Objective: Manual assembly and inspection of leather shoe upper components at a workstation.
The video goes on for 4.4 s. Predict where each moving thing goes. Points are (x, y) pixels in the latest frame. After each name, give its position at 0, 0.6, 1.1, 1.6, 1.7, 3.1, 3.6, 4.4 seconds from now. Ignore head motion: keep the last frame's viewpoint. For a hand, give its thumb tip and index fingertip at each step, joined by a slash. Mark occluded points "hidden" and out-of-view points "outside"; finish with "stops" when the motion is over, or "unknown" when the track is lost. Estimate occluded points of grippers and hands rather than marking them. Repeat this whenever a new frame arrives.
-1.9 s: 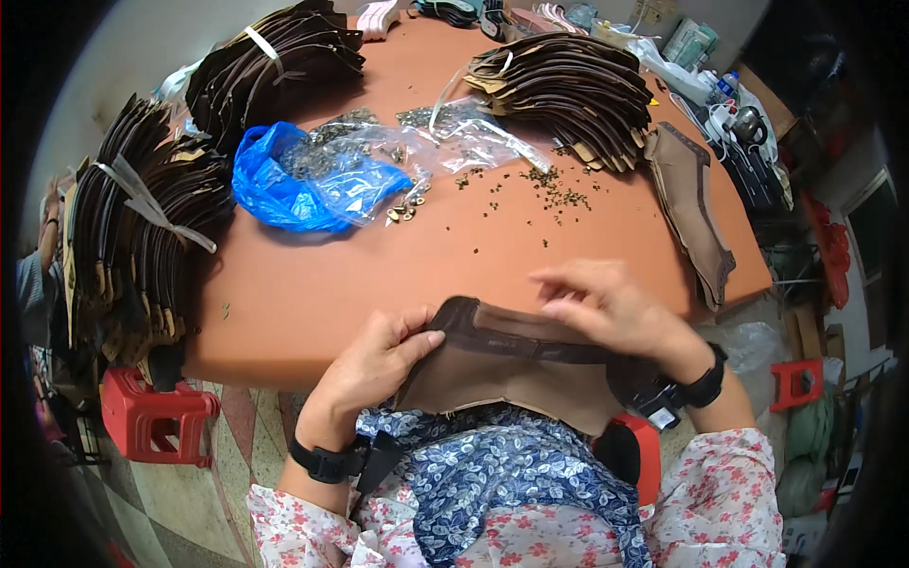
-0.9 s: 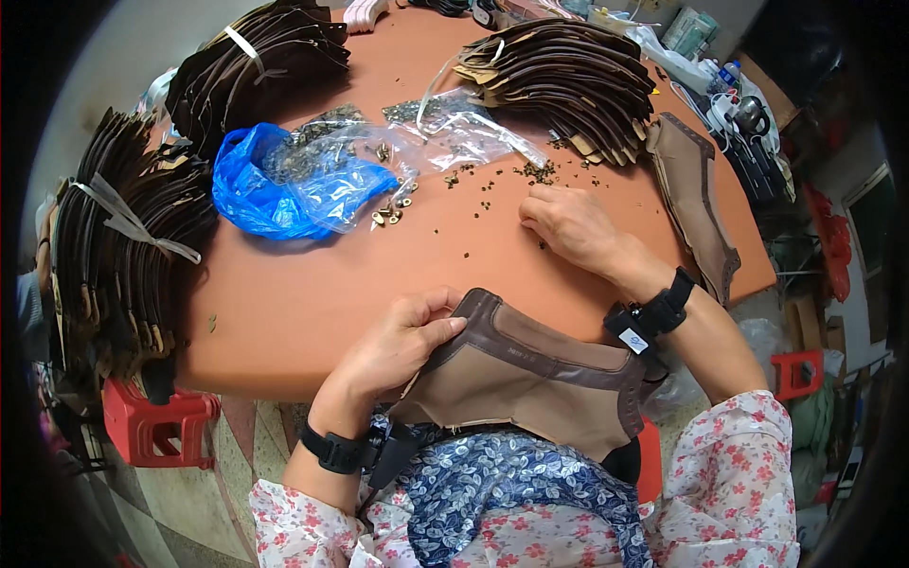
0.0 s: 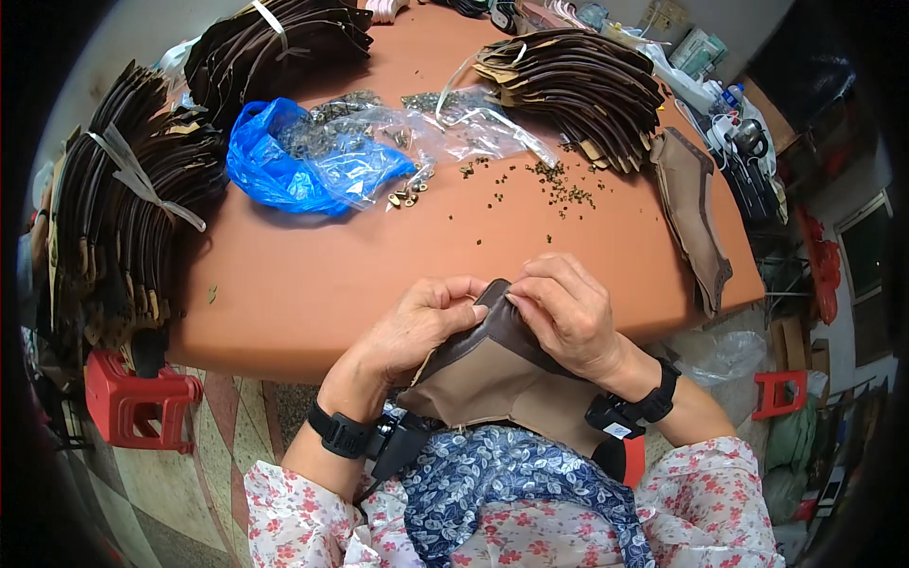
brown leather shoe upper: (506, 375) (502, 375) (502, 377) (503, 379) (502, 379) (529, 382) (542, 384) (542, 379)
left hand: (487, 308)/(506, 306) (487, 309)/(505, 307) (486, 308)/(505, 306) (488, 310)/(507, 307) (487, 311)/(506, 307) (487, 367)/(499, 337) (510, 340)/(514, 327) (508, 338)/(513, 324)
right hand: (519, 296)/(523, 289) (516, 296)/(520, 288) (515, 298)/(518, 289) (518, 305)/(516, 292) (519, 312)/(515, 297) (529, 314)/(527, 314) (586, 235)/(583, 232) (579, 224)/(580, 219)

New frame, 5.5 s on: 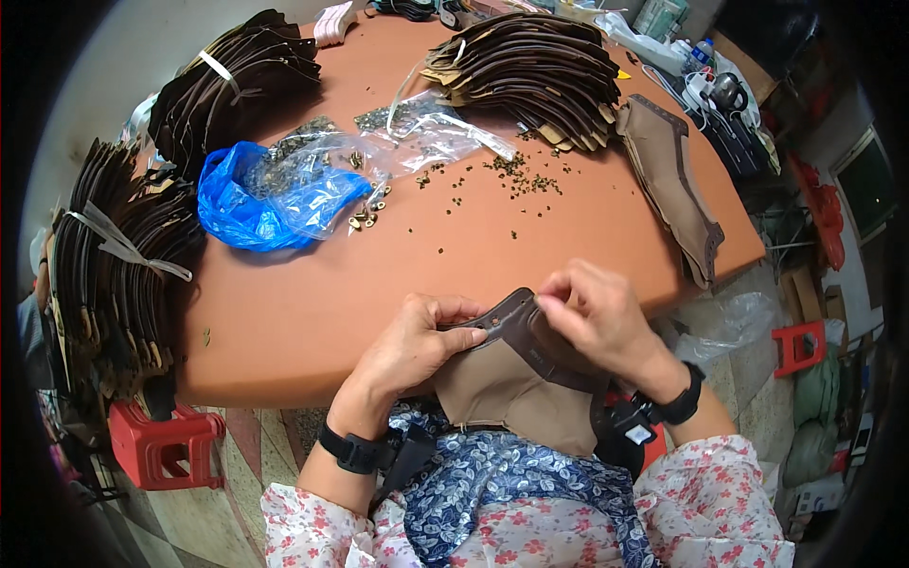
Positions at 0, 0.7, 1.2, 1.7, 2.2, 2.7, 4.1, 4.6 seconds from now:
left hand: (487, 336)/(494, 317) (486, 341)/(500, 317) (485, 340)/(499, 316) (483, 342)/(497, 317) (483, 343)/(494, 317) (484, 338)/(495, 329) (480, 332)/(490, 329) (409, 378)/(418, 367)
right hand: (545, 298)/(552, 290) (522, 323)/(534, 316) (516, 316)/(514, 308) (515, 320)/(511, 311) (513, 318)/(511, 312) (511, 331)/(521, 309) (622, 324)/(621, 307) (608, 403)/(606, 377)

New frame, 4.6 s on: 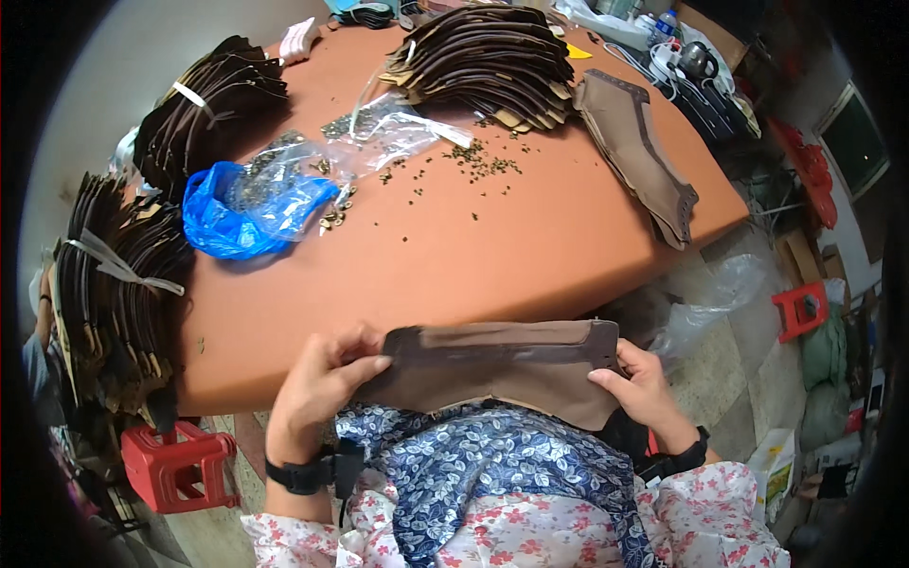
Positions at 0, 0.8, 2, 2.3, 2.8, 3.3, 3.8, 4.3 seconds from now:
brown leather shoe upper: (497, 369) (434, 339) (422, 334) (420, 341) (422, 340) (432, 341) (439, 327) (435, 328)
left hand: (386, 365)/(393, 354) (396, 283)/(406, 266) (406, 280)/(414, 265) (407, 281)/(414, 264) (409, 281)/(417, 266) (409, 281)/(420, 269) (405, 280)/(414, 268) (401, 284)/(410, 271)
right hand: (591, 376)/(587, 350) (527, 199)/(513, 206) (489, 212)/(492, 206) (433, 270)/(435, 263) (428, 268)/(437, 261) (423, 263)/(431, 257) (536, 184)/(533, 181) (531, 175)/(530, 171)

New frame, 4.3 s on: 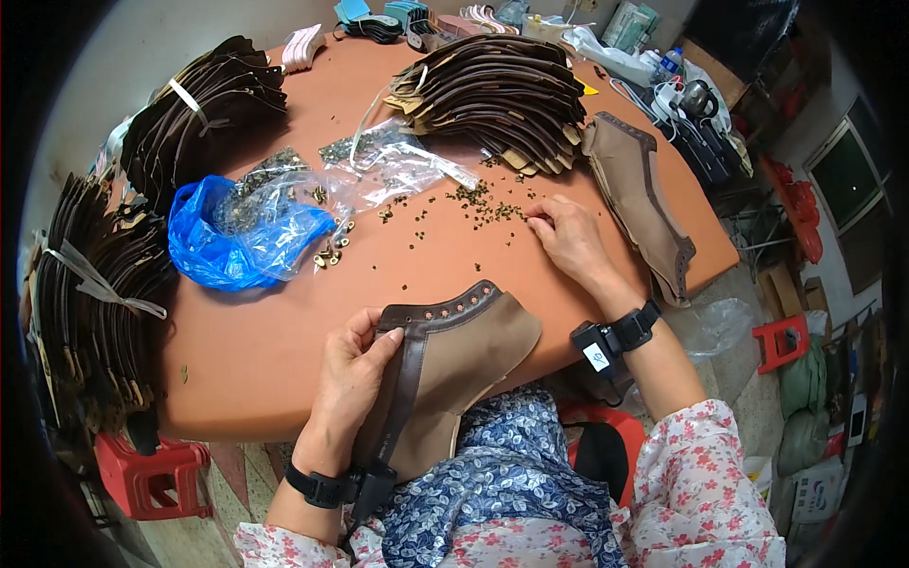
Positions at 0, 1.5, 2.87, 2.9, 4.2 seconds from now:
brown leather shoe upper: (432, 378) (420, 391) (424, 389) (424, 388) (510, 433)
left hand: (399, 332)/(408, 317) (404, 325)/(411, 310) (407, 330)/(414, 310) (407, 331)/(413, 309) (402, 445)/(409, 398)
right hand: (534, 220)/(533, 214) (425, 318)/(433, 308) (404, 308)/(417, 299) (406, 308)/(417, 300) (534, 394)/(515, 367)

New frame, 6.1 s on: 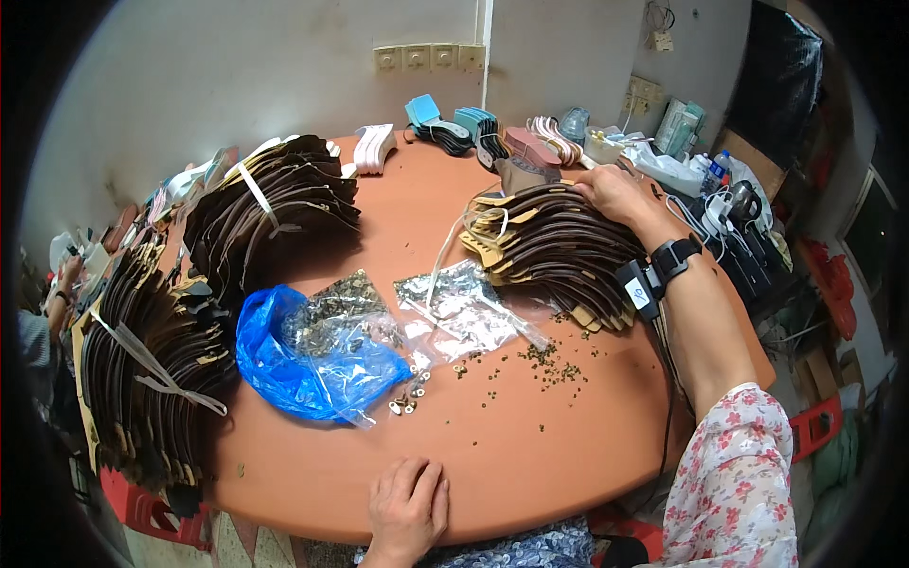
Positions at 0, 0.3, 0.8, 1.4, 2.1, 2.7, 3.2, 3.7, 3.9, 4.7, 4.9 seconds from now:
brown leather shoe upper: (547, 190) (551, 176) (611, 243) (526, 541) (530, 555) (532, 551) stops
left hand: (440, 484)/(436, 467) (441, 484)/(437, 467) (442, 481)/(433, 460) (412, 505)/(408, 475) (475, 504)/(469, 500) stops
right hand: (576, 188)/(580, 188) (605, 174)/(596, 164) (707, 252)/(694, 225) (573, 506)/(561, 496) (572, 497)/(568, 487) (475, 418)/(472, 412) (488, 418)/(491, 412) (572, 444)/(573, 438) (581, 444)/(581, 438) (579, 439)/(580, 435) (572, 443)/(574, 440)

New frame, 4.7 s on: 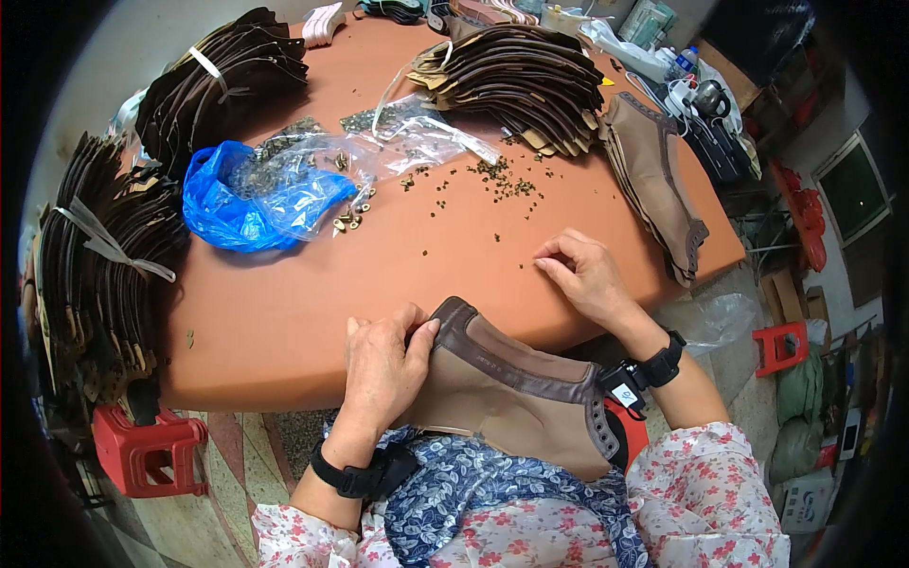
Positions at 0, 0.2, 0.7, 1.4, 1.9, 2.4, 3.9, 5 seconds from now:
brown leather shoe upper: (506, 390) (507, 391) (508, 390) (508, 390) (507, 391) (507, 391) (492, 416) (483, 409)
small metal rivet: (521, 267) (522, 267) hidden hidden (530, 264) (526, 262) hidden (481, 326)
left hand: (432, 326)/(423, 330) (432, 326)/(423, 330) (433, 326)/(424, 329) (433, 328)/(425, 330) (433, 326)/(426, 331) (433, 326)/(423, 328) (453, 348)/(461, 330) (462, 338)/(476, 327)
right hand: (540, 262)/(541, 259) (532, 266)/(535, 263) (517, 258)/(523, 253) (530, 259)/(536, 255) (539, 253)/(541, 250) (532, 265)/(538, 262) (486, 328)/(480, 319) (489, 328)/(489, 325)

